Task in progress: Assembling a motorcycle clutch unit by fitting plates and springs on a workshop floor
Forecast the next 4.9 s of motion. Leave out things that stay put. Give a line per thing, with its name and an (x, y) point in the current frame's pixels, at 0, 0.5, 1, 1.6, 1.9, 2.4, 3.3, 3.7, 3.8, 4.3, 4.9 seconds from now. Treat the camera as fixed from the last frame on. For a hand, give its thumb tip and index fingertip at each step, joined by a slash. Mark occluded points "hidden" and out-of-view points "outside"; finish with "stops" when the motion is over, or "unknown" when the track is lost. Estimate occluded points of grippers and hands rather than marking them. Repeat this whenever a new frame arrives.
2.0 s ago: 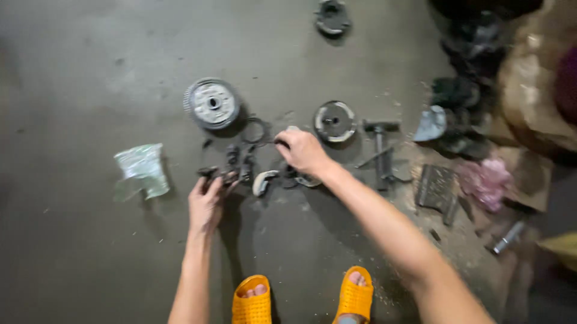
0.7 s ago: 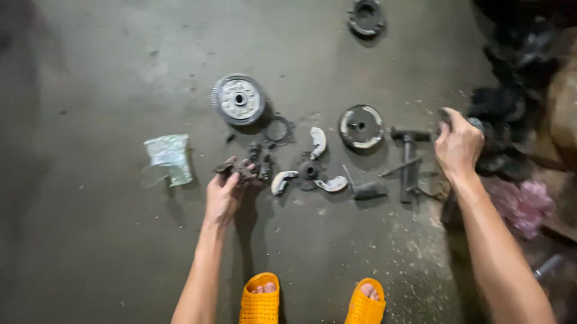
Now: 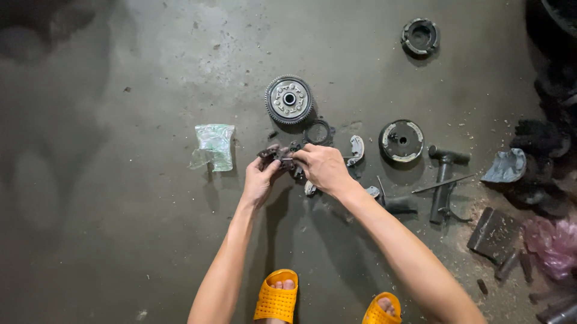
thin metal pick rod: (290, 159) (334, 160) (368, 160) (319, 149) (309, 150) (363, 160) (378, 153) (370, 161) (363, 163) (380, 141) (371, 155)
dark worn clutch shoe: (275, 157) (271, 163) (263, 157) (275, 154) (281, 156) (280, 152) (251, 176) (246, 180) stops
dark worn clutch shoe: (298, 173) (298, 173) (298, 173) (298, 173) (298, 173) (298, 173) (298, 173) (304, 169) (301, 169) (307, 165) (291, 159)
left hand: (278, 161)/(275, 146) (276, 170)/(273, 162) (296, 157)/(285, 148) (270, 156)/(276, 152) (282, 161)/(283, 150) (286, 157)/(283, 148) (260, 180)/(253, 171) (292, 170)/(291, 163) (295, 172)/(295, 165) (300, 171)/(303, 160) (286, 162)/(288, 151)
right hand: (295, 161)/(297, 159) (287, 186)/(305, 181) (329, 159)/(330, 161) (318, 156)/(313, 150) (314, 154)/(309, 149) (305, 157)/(304, 155) (321, 153)/(330, 150) (326, 158)/(327, 154) (317, 166)/(318, 154) (314, 157)/(317, 153) (314, 159)/(313, 159)

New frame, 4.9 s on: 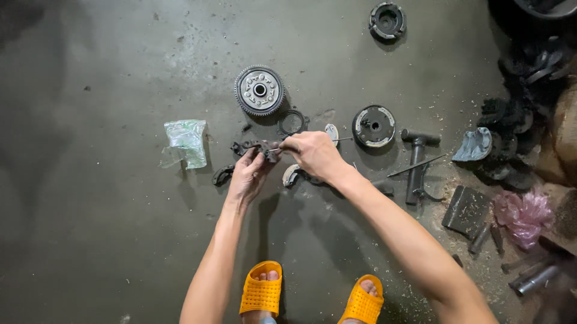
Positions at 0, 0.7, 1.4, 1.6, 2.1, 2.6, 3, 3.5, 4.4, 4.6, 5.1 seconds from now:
thin metal pick rod: (337, 140) (340, 146) (349, 182) (351, 190) (355, 208) (355, 211) (335, 213) stops
dark worn clutch shoe: (238, 149) (238, 149) (240, 146) (249, 127) (263, 133) (246, 154) stops
dark worn clutch shoe: (267, 151) (283, 148) (273, 175) stops
left hand: (262, 155)/(263, 143) (279, 152)/(275, 137) (266, 158)/(265, 156) (247, 136)/(246, 122) (266, 143)/(266, 131) (287, 158)/(286, 150) (315, 113)/(317, 103) (335, 80)/(338, 25) (335, 89)/(337, 36) (338, 87)/(338, 36) (299, 71)/(306, 49)
right hand: (288, 149)/(287, 150) (278, 158)/(296, 163) (304, 186)/(308, 184) (309, 215)/(310, 210) (315, 213)/(316, 208) (320, 211)/(320, 211) (416, 166)/(419, 163) (469, 11)/(468, 7) outside outside (349, 103)/(352, 99)

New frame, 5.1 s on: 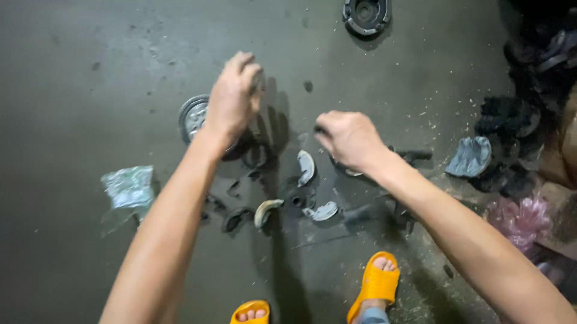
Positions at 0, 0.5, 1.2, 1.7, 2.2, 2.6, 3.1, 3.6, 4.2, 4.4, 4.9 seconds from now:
left hand: (253, 96)/(257, 69) (211, 195)/(212, 189) (249, 192)/(250, 183) (295, 214)/(292, 204) (298, 208)/(298, 195) (298, 210)/(297, 199) (261, 196)/(259, 185) (285, 222)/(283, 219) (218, 192)/(222, 186) (228, 192)/(228, 188) (267, 202)/(267, 192)
right hand: (321, 135)/(325, 130) (250, 194)/(251, 186) (313, 220)/(311, 211) (302, 224)/(302, 213) (317, 196)/(313, 188) (311, 203)/(309, 198) (309, 203)/(306, 193) (290, 233)/(284, 228) (290, 221)/(289, 220) (291, 222)/(291, 221) (312, 224)/(307, 221)

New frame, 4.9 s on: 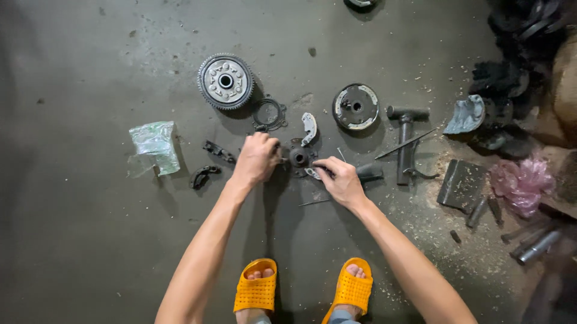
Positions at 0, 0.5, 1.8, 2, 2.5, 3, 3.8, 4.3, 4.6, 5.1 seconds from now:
silver curved clutch shoe: (310, 128) (310, 128) (296, 146) (296, 147) (285, 137) (275, 139) (299, 141) stops
silver curved clutch shoe: (274, 168) (274, 168) (274, 168) (276, 171) (283, 179) (289, 186) hidden hidden hidden hidden
silver curved clutch shoe: (313, 174) (313, 174) (318, 179) (316, 180) (316, 152) (317, 154) (315, 169) (315, 169) (315, 170) (316, 153)
left hand: (277, 158)/(276, 148) (287, 153)/(284, 151) (286, 144)/(287, 136) (297, 156)/(292, 145) (297, 157)/(302, 152) (301, 152)/(313, 135) (301, 169)/(293, 135) stops
right hand: (319, 171)/(314, 166) (327, 169)/(323, 165) (319, 162)/(316, 157) (314, 163)/(313, 158) (342, 159)/(343, 131) (340, 159)/(337, 141) (313, 157)/(312, 146) (314, 154)/(311, 147) (313, 156)/(313, 136) (335, 163)/(329, 134)

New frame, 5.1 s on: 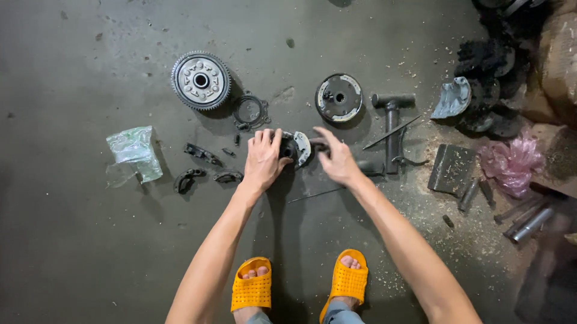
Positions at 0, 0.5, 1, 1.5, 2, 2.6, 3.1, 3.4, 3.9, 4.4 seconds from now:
dark round clutch hub plate: (288, 151) (289, 146) (290, 149) (290, 148) (291, 145) (300, 151) (295, 155) (295, 155) (305, 170) (295, 148)
silver curved clutch shoe: hidden (280, 173) (291, 169) (291, 168) (291, 164) hidden hidden hidden hidden hidden
silver curved clutch shoe: (303, 148) (307, 168) (307, 161) (306, 161) (304, 140) (304, 140) (298, 142) (296, 142) (309, 183) (300, 135)
left hand: (289, 163)/(279, 130) (283, 179)/(282, 123) (289, 175)/(277, 129) (289, 175)/(278, 128) (293, 169)/(283, 122) (316, 183)/(285, 124) (313, 185)/(291, 126) (313, 183)/(291, 127) (296, 197)/(310, 141) (314, 178)/(290, 118)
right hand: (322, 156)/(314, 127) (313, 159)/(310, 139) (306, 147)/(302, 137) (303, 163)/(305, 129) (315, 149)/(317, 126) (305, 168)/(302, 120) (301, 176)/(298, 126) (300, 176)/(296, 127) (327, 141)/(307, 147) (309, 163)/(300, 123)

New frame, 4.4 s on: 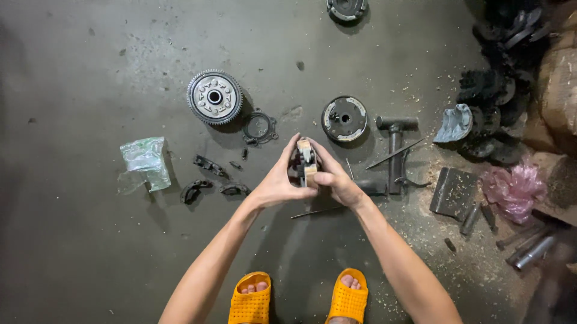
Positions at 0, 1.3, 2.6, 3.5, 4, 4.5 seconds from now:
dark round clutch hub plate: (301, 164) (303, 171) (286, 170) (290, 175) (292, 173) (293, 170)
silver curved clutch shoe: (307, 151) (307, 160) (305, 175) (302, 195) (291, 200) (284, 197)
left hand: (319, 194)/(298, 135) (322, 205)/(296, 138) (293, 193)/(268, 152) (271, 194)/(289, 148) (288, 181)/(287, 151) (290, 178)/(290, 145)
right hand: (314, 179)/(308, 140) (313, 192)/(306, 146) (311, 161)/(320, 159) (311, 167)/(308, 158) (301, 159)/(313, 157) (304, 158)/(316, 152)

